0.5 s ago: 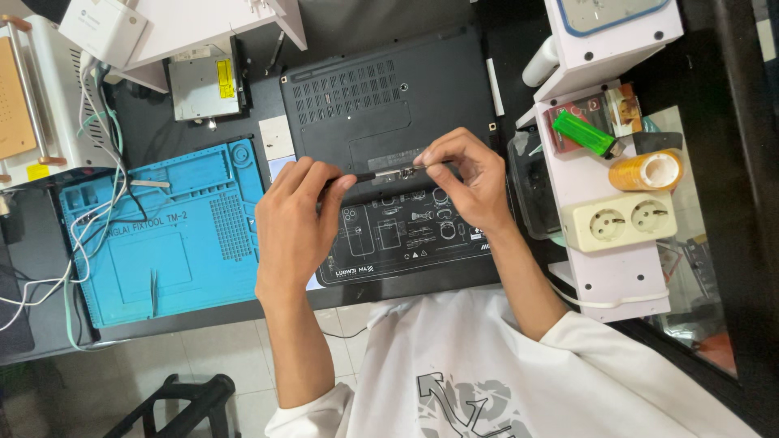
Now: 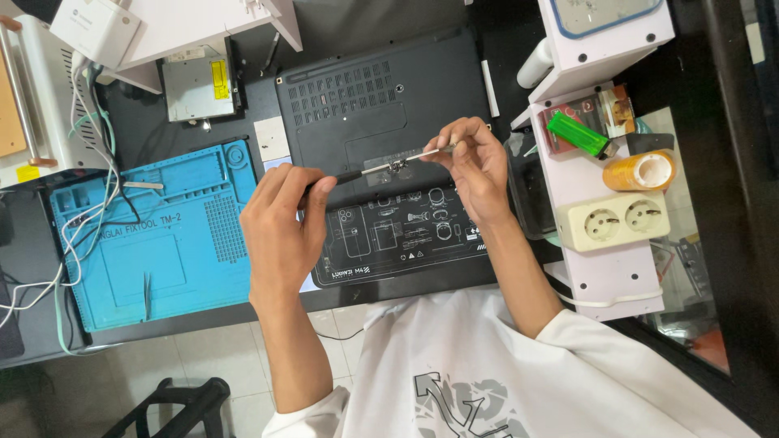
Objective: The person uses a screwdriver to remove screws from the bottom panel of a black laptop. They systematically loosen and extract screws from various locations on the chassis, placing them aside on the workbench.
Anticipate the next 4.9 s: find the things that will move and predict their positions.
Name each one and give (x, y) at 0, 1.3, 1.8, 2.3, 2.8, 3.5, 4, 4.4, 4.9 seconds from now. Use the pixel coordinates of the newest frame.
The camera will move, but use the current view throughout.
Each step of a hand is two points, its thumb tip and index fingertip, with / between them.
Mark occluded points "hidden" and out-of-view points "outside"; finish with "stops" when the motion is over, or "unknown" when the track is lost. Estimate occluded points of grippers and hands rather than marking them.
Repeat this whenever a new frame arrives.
black-handled screwdriver: (359, 174) (358, 173) (348, 174) (281, 146) (263, 117) (268, 116) (273, 115) (283, 115) (284, 112)
left hand: (330, 175)/(320, 184) (334, 177)/(325, 183) (330, 179)/(319, 178) (275, 147)/(263, 151) (259, 114)/(247, 118) (263, 110)/(250, 115) (270, 118)/(261, 117) (272, 113)/(262, 108) (279, 114)/(261, 101)
right hand: (458, 146)/(454, 144) (448, 143)/(445, 144) (423, 148)/(420, 149) (393, 168)/(395, 138) (394, 157)/(392, 134) stops

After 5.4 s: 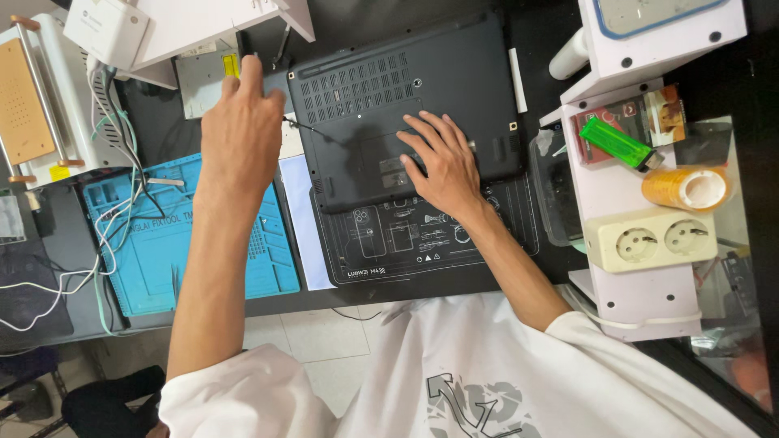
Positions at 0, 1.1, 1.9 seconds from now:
black-handled screwdriver: (285, 119) (346, 196) (362, 218)
left hand: (260, 122)/(262, 117) (315, 192)/(304, 206) (337, 212)/(316, 236)
right hand: (404, 159)/(401, 136) (401, 193)/(399, 175) (415, 210)/(423, 197)

